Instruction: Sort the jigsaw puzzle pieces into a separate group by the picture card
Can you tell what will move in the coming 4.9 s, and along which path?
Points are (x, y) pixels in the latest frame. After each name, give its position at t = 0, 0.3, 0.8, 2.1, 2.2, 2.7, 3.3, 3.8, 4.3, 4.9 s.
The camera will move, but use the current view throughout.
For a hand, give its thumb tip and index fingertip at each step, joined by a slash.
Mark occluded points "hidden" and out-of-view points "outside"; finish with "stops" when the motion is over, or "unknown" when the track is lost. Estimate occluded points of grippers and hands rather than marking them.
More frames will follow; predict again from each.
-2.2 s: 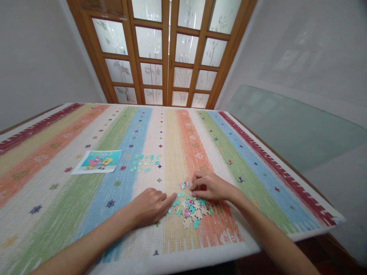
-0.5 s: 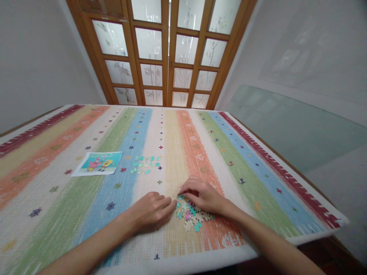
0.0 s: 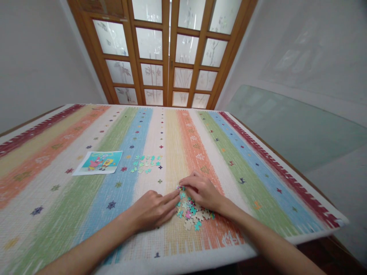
pale green jigsaw piece: (180, 188) (178, 185) (155, 171) (153, 169) (153, 169) (153, 169) (153, 169) (153, 169) hidden hidden
cream and turquoise jigsaw piece: hidden hidden hidden hidden hidden (185, 205) (183, 200) (180, 197) (163, 178) (159, 170)
left hand: (176, 209)/(180, 200) (177, 209)/(179, 195) (167, 189)/(161, 177) (172, 205)/(177, 199) (174, 212)/(180, 207) (177, 217)/(183, 211) (174, 211)/(184, 206) (179, 202)/(180, 197) (164, 180)/(164, 176) (158, 172)/(158, 169)
right hand: (187, 186)/(179, 187) (189, 185)/(182, 187) (188, 187)/(182, 190) (185, 207)/(185, 203) (186, 210)/(184, 204) (192, 209)/(188, 205) (183, 202)/(186, 202) (180, 196)/(182, 196) (184, 186)/(184, 186) (188, 184)/(187, 186)

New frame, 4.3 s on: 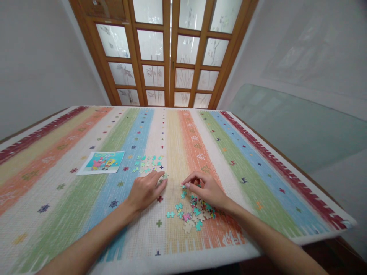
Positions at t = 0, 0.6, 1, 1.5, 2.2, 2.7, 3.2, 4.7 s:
cream and turquoise jigsaw piece: (164, 178) (160, 170) stops
light turquoise jigsaw piece: hidden hidden hidden hidden hidden (188, 214) (188, 215) (160, 181)
left hand: (165, 180)/(165, 176) (159, 172)/(159, 169) (159, 172)/(159, 169) (167, 181)/(168, 178) (185, 217)/(186, 217) (184, 218)/(183, 217) (185, 221)/(187, 221) (160, 184)/(158, 182)
right hand: (185, 185)/(184, 186) (188, 184)/(188, 185) (188, 184)/(188, 185) (191, 196)/(192, 195) (196, 217)/(191, 213) (194, 226)/(190, 213) (193, 219)/(190, 215) (190, 198)/(190, 201)

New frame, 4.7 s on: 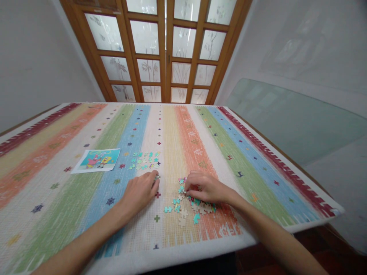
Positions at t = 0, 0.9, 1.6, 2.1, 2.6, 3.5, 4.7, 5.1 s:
light turquoise jigsaw piece: (157, 177) (130, 172) (131, 168) stops
pale turquoise jigsaw piece: hidden hidden (177, 192) (176, 192) (139, 172) (135, 173) (130, 174) (130, 174)
left hand: (157, 181)/(156, 179) (133, 172)/(123, 177) (176, 201)/(173, 193) (175, 197)/(176, 192) (141, 175)/(138, 173) (137, 177)/(134, 177) (180, 226)/(174, 230) (184, 234)/(173, 233)
right hand: (187, 193)/(187, 195) (188, 192)/(188, 195) (183, 191)/(183, 195) (179, 194)/(178, 196) (191, 175)/(187, 176) (190, 177)/(187, 179) (190, 179)/(190, 184) (189, 179)/(190, 183)

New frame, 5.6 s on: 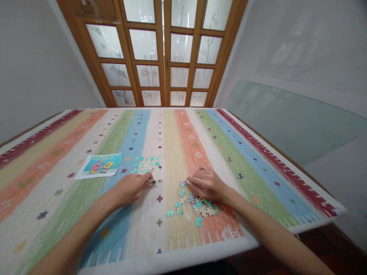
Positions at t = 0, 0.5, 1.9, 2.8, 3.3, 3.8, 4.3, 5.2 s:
cream-backed jigsaw piece: (154, 182) (144, 175) (141, 176) (138, 177) stops
bright teal jigsaw piece: (198, 222) (198, 222) (198, 222) (198, 222) (198, 221) (188, 214) (181, 211) (152, 176)
left hand: (150, 182)/(149, 186) (146, 177)/(144, 177) (144, 179)/(143, 175) (136, 181)/(138, 179) (142, 178)/(142, 177) (166, 194)/(162, 198) (179, 212)/(180, 213) (154, 178)/(149, 180)
right hand: (190, 182)/(192, 187) (192, 182)/(193, 186) (190, 191)/(188, 194) (202, 227)/(198, 221) (200, 224)/(200, 223) (190, 218)/(190, 213) (183, 212)/(185, 209) (189, 183)/(192, 186)

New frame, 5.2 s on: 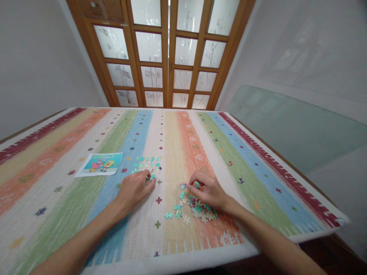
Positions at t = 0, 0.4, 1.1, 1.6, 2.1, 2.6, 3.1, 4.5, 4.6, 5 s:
left hand: (154, 179)/(149, 180) (154, 179)/(148, 182) (154, 175)/(151, 173) (152, 174)/(150, 173) (160, 184)/(163, 182) (178, 222)/(188, 212) (178, 224)/(187, 210) (181, 243)/(186, 233) (181, 241)/(188, 232) (180, 229)/(191, 221)
right hand: (189, 185)/(192, 189) (191, 184)/(193, 188) (192, 180)/(195, 184) (193, 179)/(195, 183) (196, 181)/(197, 184) (193, 200)/(189, 198) (194, 195)/(190, 195) (202, 217)/(198, 208) (202, 215)/(198, 208) (202, 211)/(198, 208)

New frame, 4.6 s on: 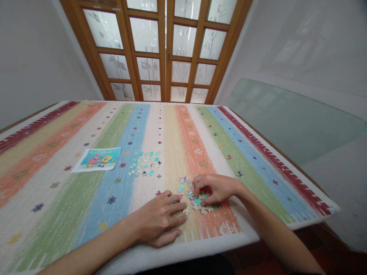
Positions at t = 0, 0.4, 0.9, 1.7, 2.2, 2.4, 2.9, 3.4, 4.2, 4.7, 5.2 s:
teal jigsaw piece with cream back: (186, 212) (185, 206) (184, 196) (161, 177) (161, 176) (160, 174) stops
left hand: (181, 232)/(188, 224) (180, 221)/(191, 214) (179, 204)/(183, 200) (159, 179)/(158, 184) (159, 178)/(160, 177) (158, 176)/(158, 176) (156, 174)/(156, 175) (151, 176)/(154, 173) (151, 174)/(153, 173) (161, 183)/(166, 183) (175, 204)/(182, 204)
right hand: (201, 208)/(197, 201) (201, 204)/(197, 201) (189, 197)/(188, 199) (192, 178)/(189, 181) (195, 177)/(192, 181) (195, 176)/(192, 180) (195, 176)/(192, 180) (196, 175)/(193, 179) (196, 177)/(192, 180) (197, 200)/(194, 199) (201, 213)/(201, 208)

